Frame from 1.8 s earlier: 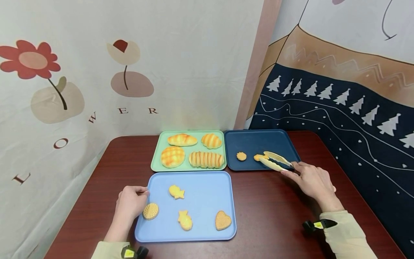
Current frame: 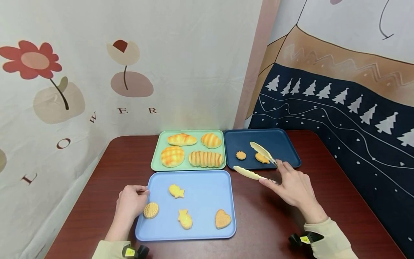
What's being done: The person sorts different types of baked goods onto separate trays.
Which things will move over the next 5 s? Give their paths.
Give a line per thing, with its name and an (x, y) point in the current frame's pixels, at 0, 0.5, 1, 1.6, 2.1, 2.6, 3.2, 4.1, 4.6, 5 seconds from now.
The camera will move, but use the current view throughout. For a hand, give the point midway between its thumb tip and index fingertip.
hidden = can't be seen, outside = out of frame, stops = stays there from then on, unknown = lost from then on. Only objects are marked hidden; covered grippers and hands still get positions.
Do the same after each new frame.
pale yellow tongs: (262, 167) (249, 168) (233, 173) (213, 182) (202, 189) (198, 191) (195, 192) (202, 182) (218, 169) (229, 163)
slim fish-shaped cookie: (176, 191) (176, 191) (176, 191) (176, 191) (176, 191) (176, 191) (177, 190) (183, 180) (200, 165) (213, 158)
right hand: (264, 170) (250, 170) (234, 175) (214, 185) (202, 192) (196, 194) (194, 196) (202, 186) (219, 175) (230, 168)

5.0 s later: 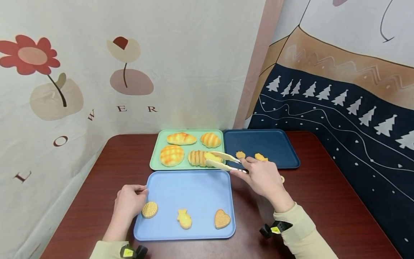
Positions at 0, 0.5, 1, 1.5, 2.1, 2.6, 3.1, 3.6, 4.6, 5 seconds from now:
pale yellow tongs: (229, 163) (242, 158) (252, 155) (258, 152) (259, 151) (260, 150) (257, 150) (244, 158) (220, 182) (213, 192)
slim fish-shaped cookie: (213, 158) (224, 152) (236, 147) (244, 146) (246, 146) stops
right hand: (230, 168) (242, 162) (253, 159) (258, 157) (260, 160) (262, 159) (258, 155) (244, 161) (222, 185) (215, 193)

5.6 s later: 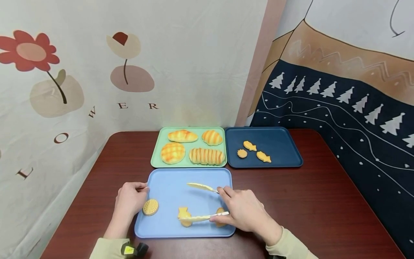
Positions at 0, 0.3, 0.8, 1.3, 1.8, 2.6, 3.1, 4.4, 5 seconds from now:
pale yellow tongs: (208, 204) (206, 208) (206, 213) (206, 213) (207, 210) (221, 187) (233, 174) (267, 155) (277, 152)
plump fish-shaped cookie: (185, 216) (187, 217) (187, 217) (187, 215) (188, 211) (200, 186) (213, 170) (253, 147) (265, 145)
right hand: (208, 206) (207, 209) (207, 214) (207, 215) (208, 211) (221, 192) (234, 178) (270, 160) (278, 159)

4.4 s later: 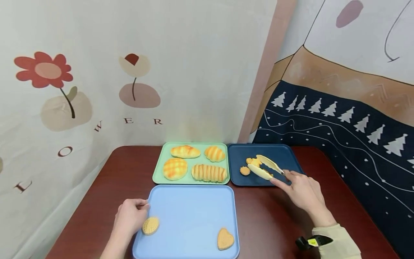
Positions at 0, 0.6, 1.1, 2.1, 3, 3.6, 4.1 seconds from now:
pale yellow tongs: (270, 170) (281, 168) (282, 168) (275, 166) (246, 174) (225, 184) (206, 195)
plump fish-shaped cookie: (256, 163) (268, 161) stops
right hand: (274, 176) (281, 175) (283, 175) (277, 172) (248, 179) (227, 188) (208, 198)

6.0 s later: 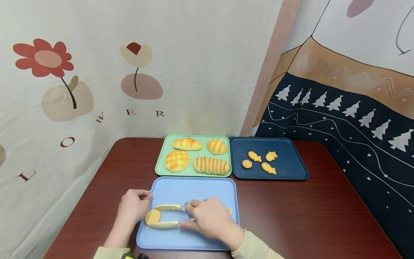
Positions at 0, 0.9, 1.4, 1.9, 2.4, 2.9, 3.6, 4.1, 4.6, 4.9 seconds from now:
pale yellow tongs: (176, 217) (198, 203) (222, 183) (236, 177) (247, 173) (259, 170) (282, 168) (292, 170) (297, 171) (297, 172)
round waffle-patterned cookie: (153, 217) (175, 202) (199, 177) (215, 170) (226, 164) (239, 160) (266, 158) (276, 161) (281, 163) (283, 164)
right hand: (177, 218) (198, 206) (222, 189) (237, 182) (248, 178) (260, 176) (284, 174) (294, 177) (298, 179) (300, 180)

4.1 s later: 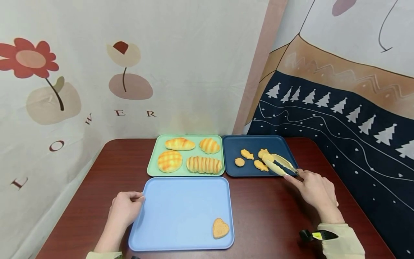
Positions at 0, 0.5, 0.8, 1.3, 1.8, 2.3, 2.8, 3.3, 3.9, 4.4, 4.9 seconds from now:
pale yellow tongs: (283, 167) (288, 168) (289, 169) (288, 171) (276, 179) (262, 184) (251, 201) (247, 211) (241, 220) (239, 224) (238, 224)
right hand: (286, 174) (289, 175) (291, 176) (291, 179) (278, 185) (266, 190) (252, 204) (248, 216) (243, 224) (241, 227) (239, 227)

